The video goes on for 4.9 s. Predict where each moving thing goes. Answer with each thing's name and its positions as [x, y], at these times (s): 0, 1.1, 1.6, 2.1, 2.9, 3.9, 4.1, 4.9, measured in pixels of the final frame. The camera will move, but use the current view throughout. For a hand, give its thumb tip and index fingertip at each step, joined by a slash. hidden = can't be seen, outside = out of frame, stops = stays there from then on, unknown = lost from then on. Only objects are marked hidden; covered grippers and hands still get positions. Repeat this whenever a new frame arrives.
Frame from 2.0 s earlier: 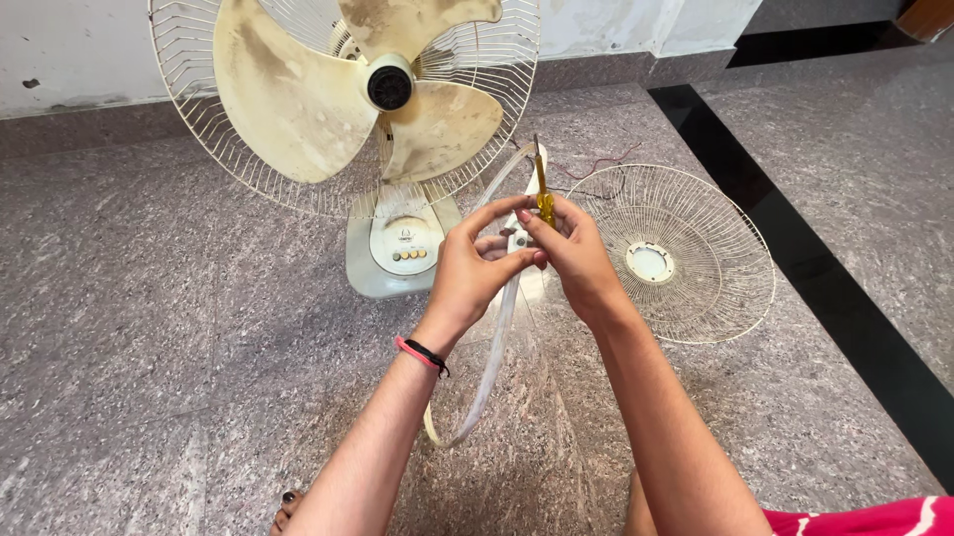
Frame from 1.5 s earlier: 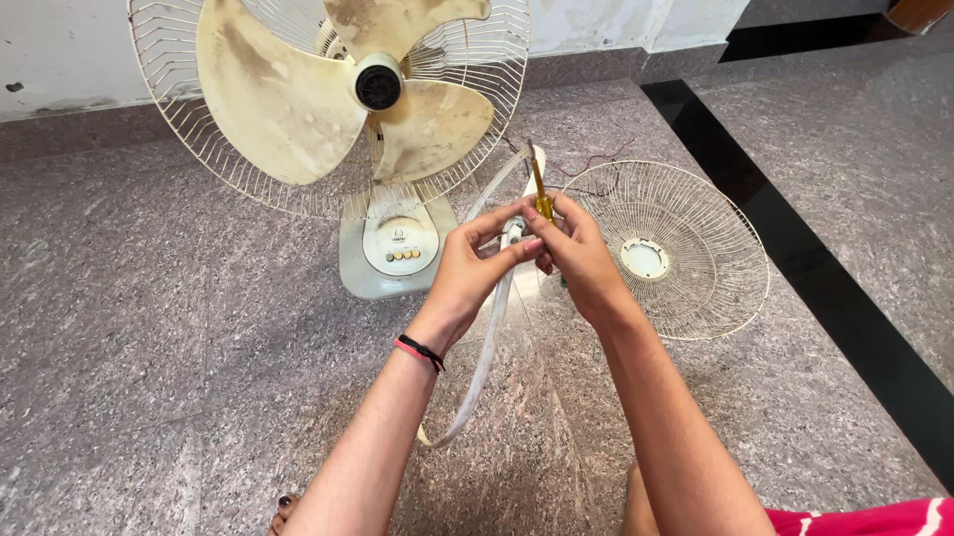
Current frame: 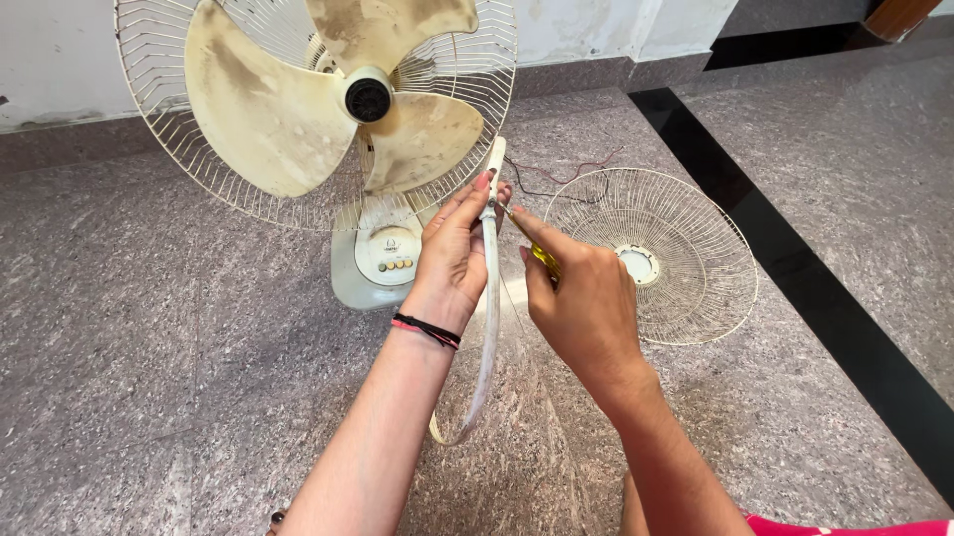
right hand: [525, 252]/[514, 207] [521, 259]/[513, 220] [523, 257]/[516, 216] [519, 254]/[515, 215] [522, 255]/[517, 218] [524, 256]/[516, 219] [517, 247]/[513, 213] [539, 242]/[537, 232]

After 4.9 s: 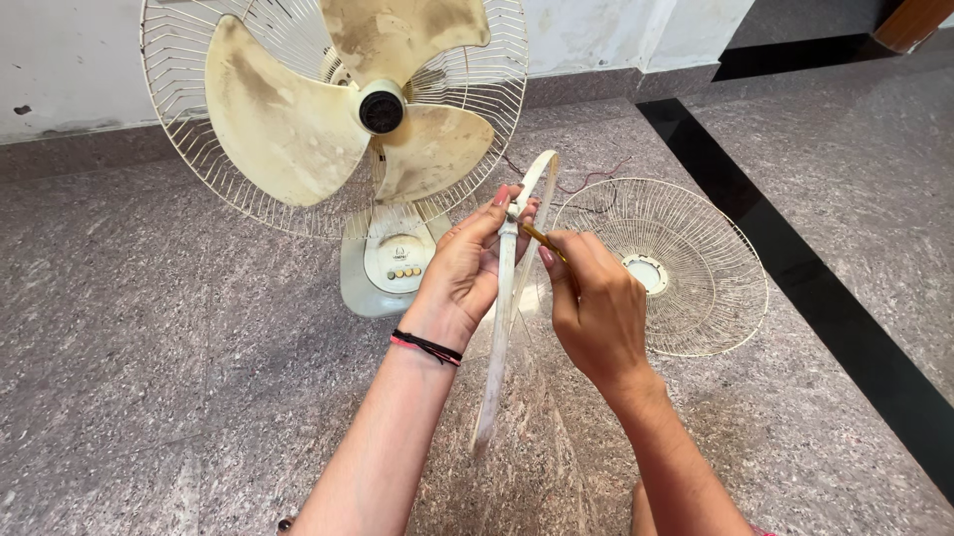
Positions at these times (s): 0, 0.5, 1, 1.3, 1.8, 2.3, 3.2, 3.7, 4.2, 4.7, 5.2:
yellow-handled screwdriver: [558, 253] [552, 282] [549, 283] [549, 287] [532, 324] stops
right hand: [549, 253]/[547, 243] [530, 268]/[529, 244] [526, 266]/[527, 242] [523, 263]/[524, 244] [522, 260]/[520, 255] stops

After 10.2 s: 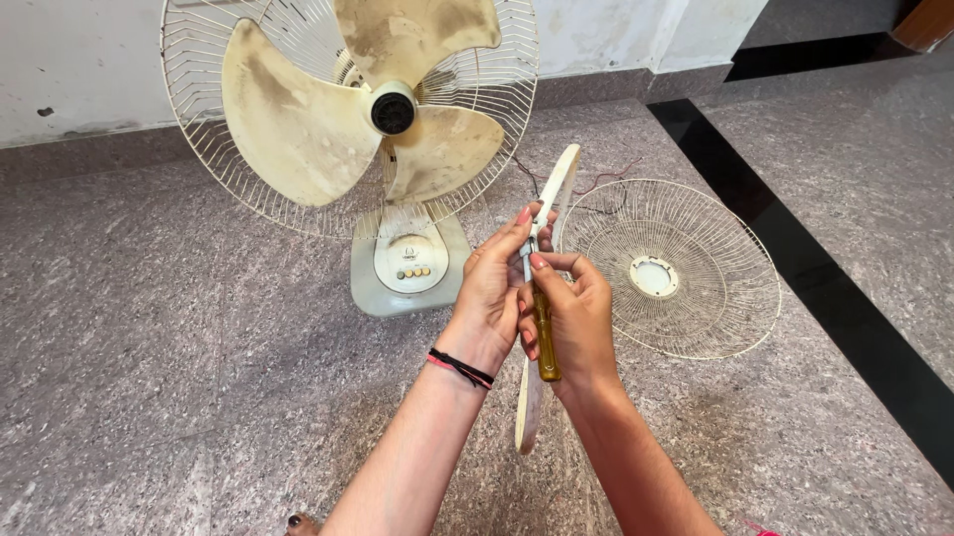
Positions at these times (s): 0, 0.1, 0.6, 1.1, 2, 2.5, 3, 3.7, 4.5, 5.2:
white plastic fan guard ring: [526, 255] [528, 254] [526, 256] [529, 257] [522, 257] [525, 255] [557, 261] [572, 244] stops
yellow-handled screwdriver: [543, 323] [543, 323] [545, 321] [546, 321] [546, 321] [545, 324] [598, 305] stops
left hand: [521, 222]/[538, 207] [523, 220]/[541, 207] [519, 224]/[535, 212] [525, 218]/[544, 213] [515, 222]/[526, 216] [519, 219]/[534, 210] [558, 243]/[566, 228] [550, 244]/[542, 240] [503, 228]/[527, 214] [529, 250]/[541, 226]
right hand: [538, 258]/[534, 265] [539, 258]/[535, 263] [539, 259]/[533, 264] [539, 256]/[538, 263] [539, 261]/[531, 264] [537, 261]/[536, 263] [586, 229]/[575, 263] [591, 235]/[581, 235] stops

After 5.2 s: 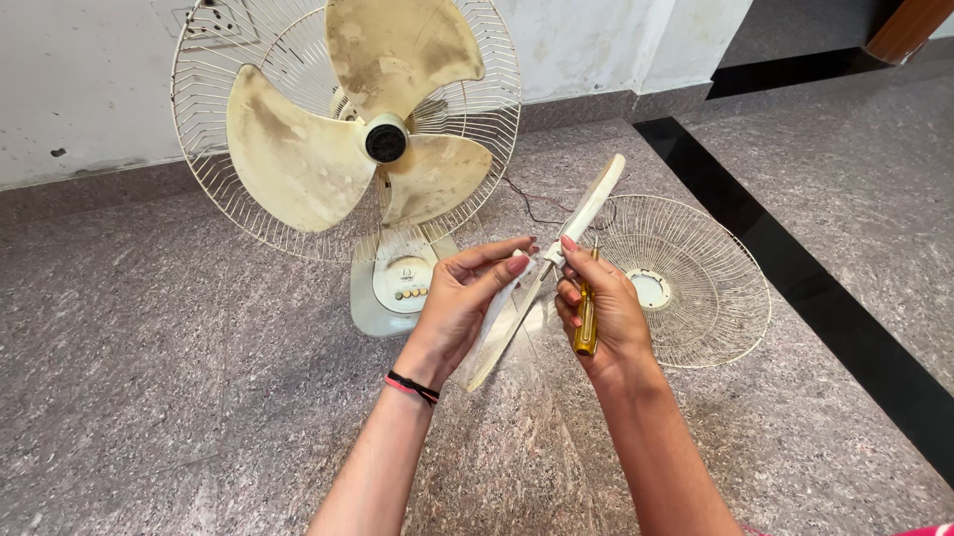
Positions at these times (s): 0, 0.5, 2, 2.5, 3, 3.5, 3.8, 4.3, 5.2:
left hand: [515, 266]/[525, 244] [535, 290]/[540, 263] [523, 286]/[530, 261] [522, 285]/[529, 260] [524, 285]/[530, 261] [524, 285]/[529, 262] [523, 284]/[528, 261] [525, 281]/[531, 259] [531, 289]/[536, 258]
right hand: [575, 249]/[563, 244] [583, 244]/[569, 241] [575, 244]/[575, 262] [574, 245]/[573, 263] [568, 245]/[571, 268] [564, 248]/[563, 267] [562, 249]/[554, 256] stops

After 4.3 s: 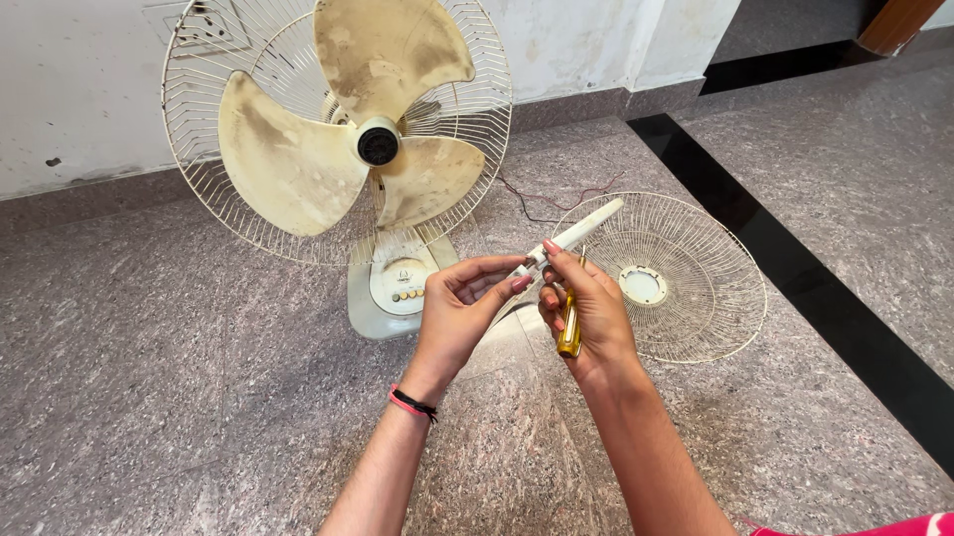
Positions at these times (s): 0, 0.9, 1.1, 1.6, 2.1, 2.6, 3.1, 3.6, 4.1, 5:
yellow-handled screwdriver: [569, 313] [574, 312] [574, 312] [574, 313] [574, 312] [574, 318] [577, 313] [585, 307] [591, 301] [580, 292]
left hand: [518, 281]/[523, 259] [523, 288]/[529, 258] [522, 286]/[530, 260] [522, 285]/[533, 260] [527, 286]/[534, 260] [520, 290]/[534, 248] [520, 289]/[531, 253] [526, 289]/[535, 252] [531, 289]/[543, 248] [525, 277]/[531, 241]
right hand: [555, 247]/[549, 255] [560, 246]/[553, 253] [560, 247]/[554, 255] [560, 248]/[555, 258] [562, 251]/[548, 246] [547, 256]/[550, 272] [549, 255]/[550, 268] [554, 252]/[558, 251] [556, 250]/[583, 232] [543, 260]/[541, 248]

